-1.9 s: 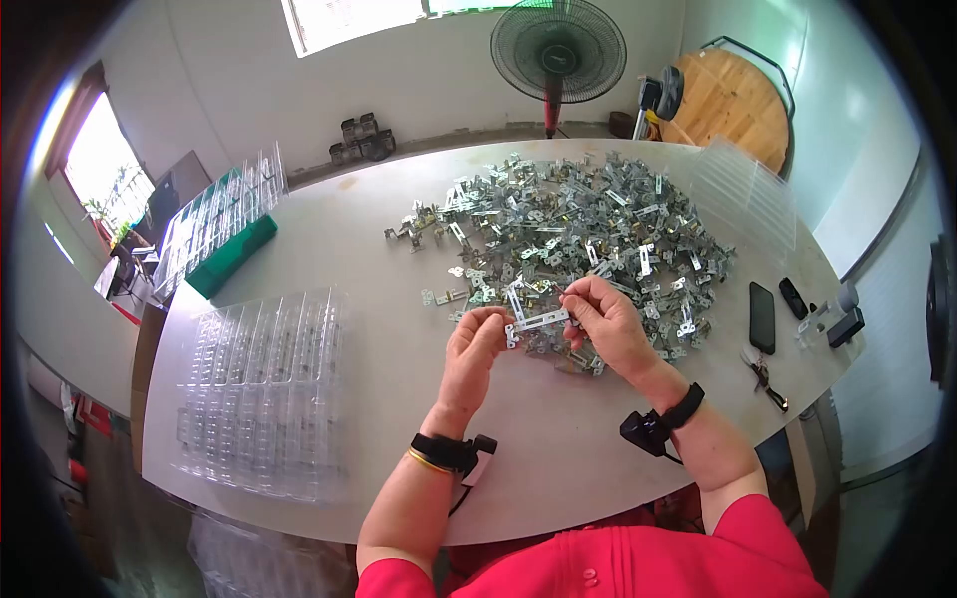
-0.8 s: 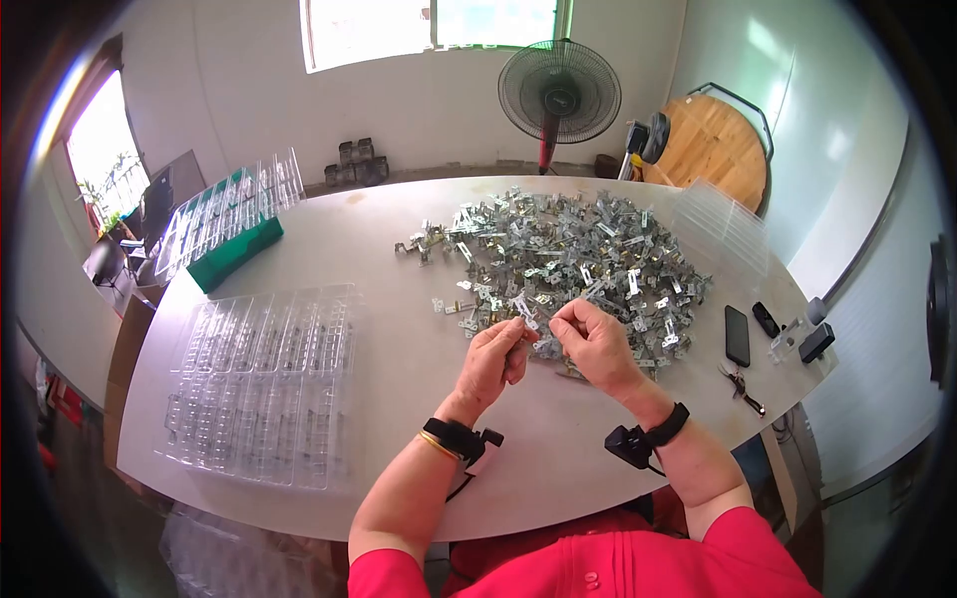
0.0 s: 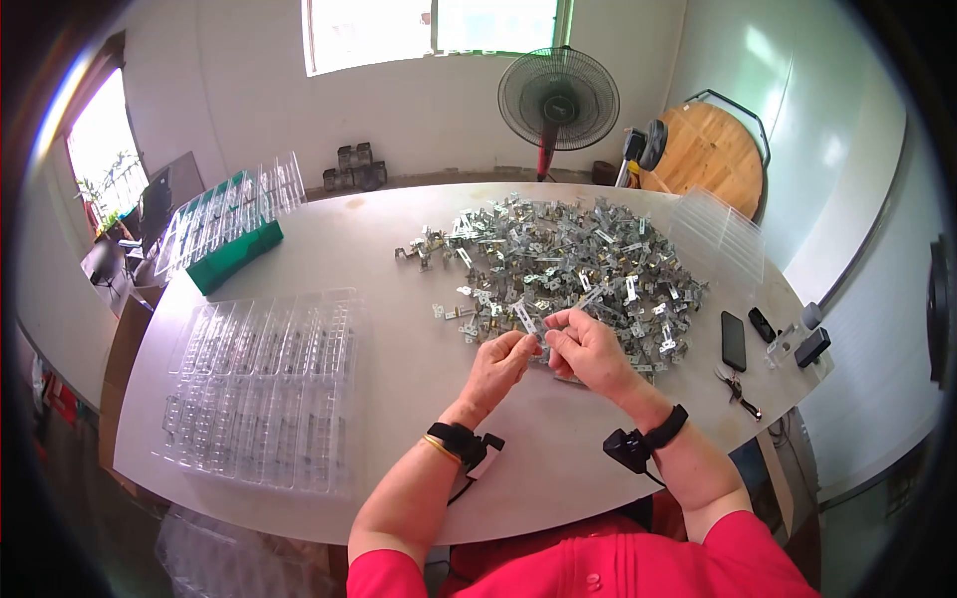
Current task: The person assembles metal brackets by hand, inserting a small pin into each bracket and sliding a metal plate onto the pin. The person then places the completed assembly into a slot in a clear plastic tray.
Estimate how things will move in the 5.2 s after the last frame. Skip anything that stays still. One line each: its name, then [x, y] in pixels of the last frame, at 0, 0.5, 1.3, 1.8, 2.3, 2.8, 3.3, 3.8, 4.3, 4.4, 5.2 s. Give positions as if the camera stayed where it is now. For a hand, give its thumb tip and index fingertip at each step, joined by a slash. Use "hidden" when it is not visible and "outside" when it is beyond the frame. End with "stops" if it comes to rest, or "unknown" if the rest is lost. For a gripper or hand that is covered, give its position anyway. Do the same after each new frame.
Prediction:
slotted silver metal bracket: [540, 342] [539, 343] [484, 343] [492, 331] [501, 328] [515, 331] [526, 339] [512, 349] [515, 319] [513, 322] [510, 342]
thin metal pin: hidden hidden [508, 320] [513, 318] [528, 314] [522, 317] [539, 302] [532, 319] [547, 306] [544, 310] [534, 328]
left hand: [531, 334]/[538, 353] [541, 347]/[537, 356] [480, 315]/[500, 329] [482, 317]/[502, 331] [489, 321]/[505, 337] [508, 329]/[518, 344] [523, 335]/[531, 354] [505, 321]/[529, 334] [509, 331]/[510, 303] [505, 329]/[510, 307] [505, 326]/[521, 336]
right hand: [550, 333]/[547, 328] [551, 336]/[553, 338] [521, 315]/[523, 320] [526, 312]/[530, 315] [536, 315]/[536, 311] [534, 313]/[528, 328] [547, 308]/[549, 313] [542, 329]/[544, 325] [557, 297]/[548, 304] [552, 301]/[542, 309] [545, 319]/[545, 327]

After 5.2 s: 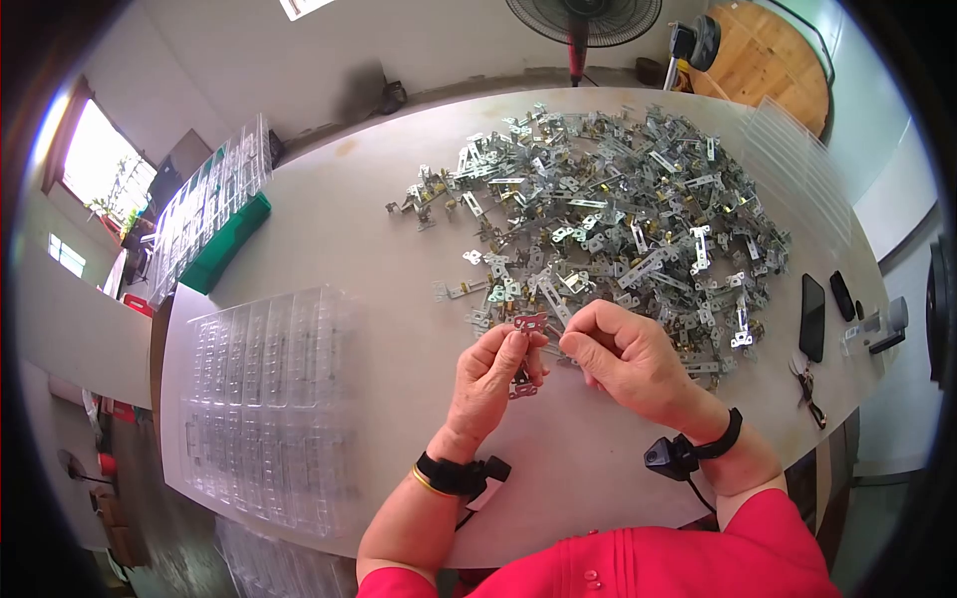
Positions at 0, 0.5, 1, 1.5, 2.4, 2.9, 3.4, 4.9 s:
slotted silver metal bracket: [525, 353] [527, 339] [528, 336] [531, 341] [567, 361] [525, 353] [528, 350] [557, 346]
thin metal pin: [552, 351] [548, 345] [551, 344] [551, 348] [557, 347] [560, 347] [558, 344] [570, 326]
left hand: [516, 333]/[542, 340] [524, 337]/[533, 340] [526, 337]/[530, 336] [526, 339]/[527, 334] [561, 365]/[564, 355] [519, 333]/[540, 338] [522, 339]/[533, 339] [557, 358]/[549, 337]
right hand: [568, 340]/[570, 346] [569, 345]/[570, 346] [573, 347]/[577, 345] [573, 349]/[573, 326] [583, 334]/[587, 335] [582, 339]/[584, 338] [587, 336]/[586, 334] [585, 327]/[586, 331]

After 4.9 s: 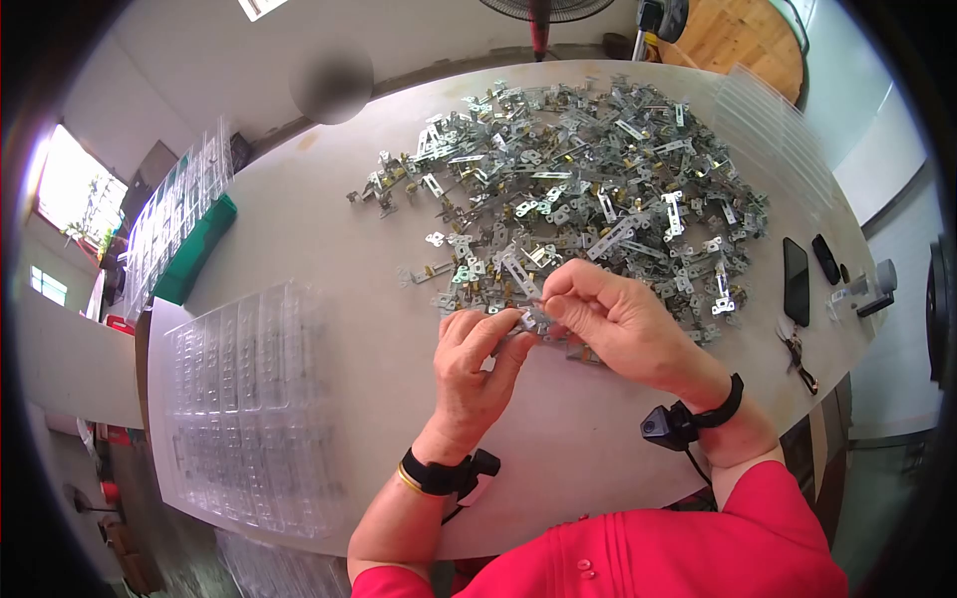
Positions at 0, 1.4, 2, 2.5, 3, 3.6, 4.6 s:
slotted silver metal bracket: [525, 324] [531, 323] [510, 296] [505, 306] [520, 315] [430, 344] [416, 350]
thin metal pin: [535, 302] [548, 289] [542, 280] [533, 309] [547, 319] [520, 384] [505, 439]
left hand: [526, 337]/[516, 316] [511, 336]/[522, 314] [513, 325]/[505, 296] [515, 324]/[497, 296] [525, 329]/[511, 296] [434, 367]/[422, 356] [412, 373]/[395, 366]
right hand: [551, 302]/[553, 307] [567, 291]/[564, 292] [567, 283]/[570, 277] [551, 304]/[558, 296] [562, 319]/[571, 310] [547, 386]/[551, 376] [523, 436]/[529, 441]

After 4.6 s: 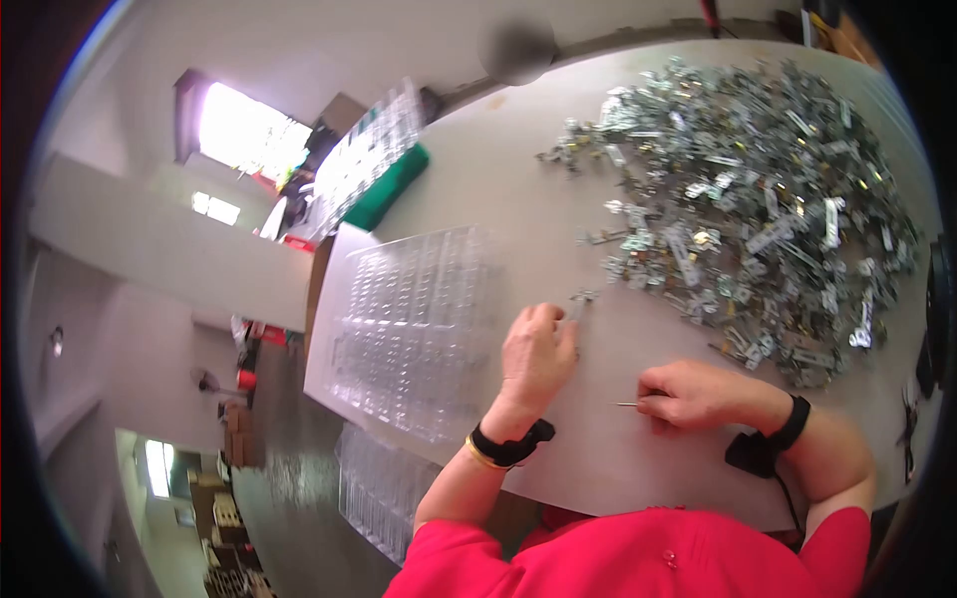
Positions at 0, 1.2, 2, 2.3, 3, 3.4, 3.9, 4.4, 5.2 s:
slotted silver metal bracket: [577, 303] [309, 283] [344, 274] [351, 279] hidden hidden hidden hidden hidden
slotted silver metal bracket: [683, 254] [683, 254] [683, 254] [683, 254] [683, 254] [683, 254] [677, 248] [677, 236] [660, 288]
thin metal pin: [628, 404] [632, 403] [636, 392] [637, 392] [625, 393] [630, 410] [636, 433] [633, 431] hidden
left hand: [568, 323]/[555, 313] [307, 296]/[306, 299] [335, 287]/[336, 286] [343, 290]/[345, 288] [357, 231]/[352, 231] [681, 349]/[669, 330] [699, 264]/[666, 281] [691, 248]/[672, 257] [667, 304]/[656, 268]
right hand: [643, 406]/[649, 413] [646, 404]/[652, 410] [644, 395]/[652, 403] [647, 395]/[653, 403] [636, 396]/[645, 409] [636, 417]/[641, 410] [650, 439]/[655, 428] [647, 435]/[652, 424] [717, 297]/[717, 303]

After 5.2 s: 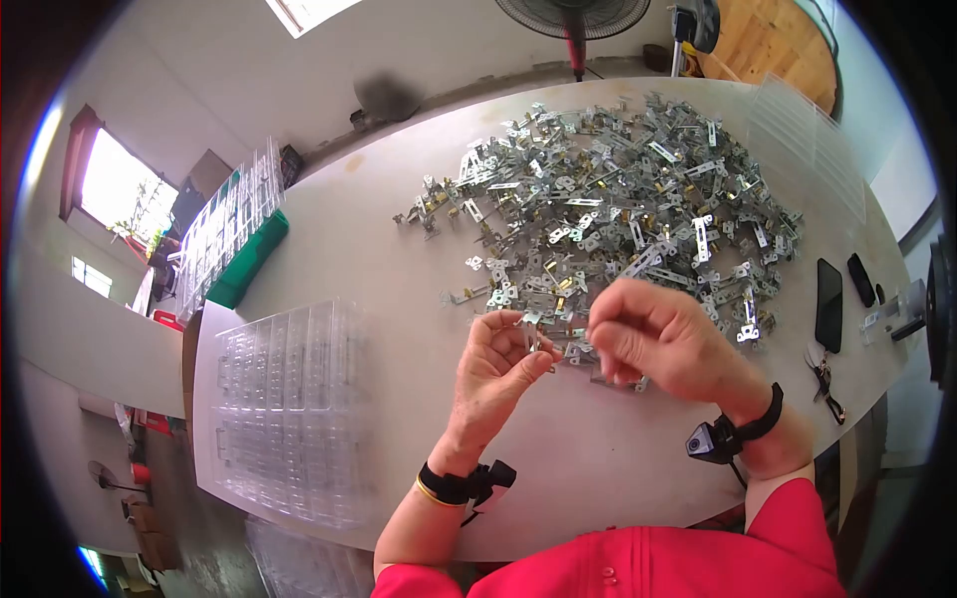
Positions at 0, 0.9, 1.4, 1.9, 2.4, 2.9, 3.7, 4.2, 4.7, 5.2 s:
slotted silver metal bracket: [534, 339] [520, 362] [519, 368] [541, 348] [547, 354] [508, 364] [550, 362] [562, 365] [536, 367] [528, 333]
thin metal pin: hidden [548, 325] [545, 336] [544, 336] [548, 327] [541, 333] [540, 341] [556, 343] [550, 330] [529, 380]
left hand: [544, 353]/[527, 320] [509, 337]/[530, 324] [515, 339]/[529, 329] [538, 354]/[538, 338] [536, 353]/[543, 342] [499, 337]/[519, 328] [538, 362]/[533, 345] [561, 383]/[544, 354] [559, 383]/[538, 333] [502, 332]/[529, 345]
right hand: [597, 342]/[597, 347] [571, 336]/[575, 328] [569, 345]/[573, 340] [559, 355]/[558, 342] [563, 328]/[567, 325] [564, 345]/[568, 339] [563, 336]/[554, 348] [564, 330]/[568, 333] [562, 335]/[568, 340] [568, 324]/[565, 314]

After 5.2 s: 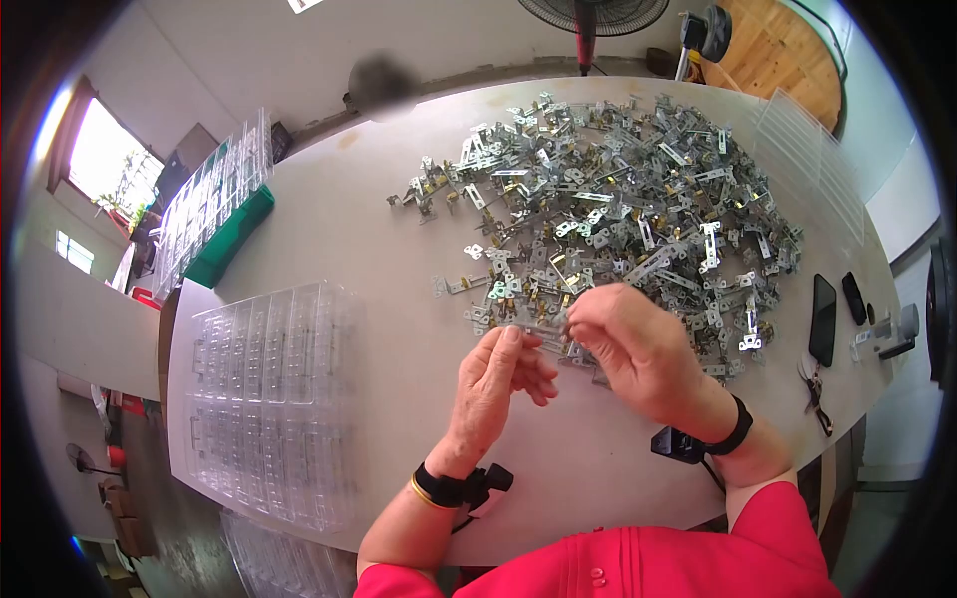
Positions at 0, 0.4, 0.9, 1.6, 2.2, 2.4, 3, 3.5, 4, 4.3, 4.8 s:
slotted silver metal bracket: [538, 330] [521, 361] [521, 368] [541, 353] [519, 369] [507, 364] [512, 369] [551, 355] [564, 370] [578, 385] [546, 373]
thin metal pin: [539, 381] [518, 425] [547, 339] [552, 346] [564, 316] [548, 336] [552, 336] [549, 339] [550, 343] [550, 342] [555, 350]
left hand: [508, 328]/[534, 343] [499, 327]/[531, 320] [511, 334]/[541, 328] [536, 349]/[551, 348] [516, 339]/[543, 339] [493, 332]/[528, 332] [506, 340]/[535, 337] [535, 354]/[552, 349] [556, 376]/[547, 362] [575, 393]/[561, 374] [558, 374]/[541, 355]
right hand: [587, 325]/[586, 314] [549, 416]/[536, 408] [570, 349]/[578, 344] [568, 355]/[573, 334] [578, 335]/[581, 329] [568, 349]/[573, 344] [572, 346]/[578, 340] [577, 339]/[569, 345] [568, 346]/[565, 358] [573, 344]/[570, 345] [575, 346]/[580, 351]

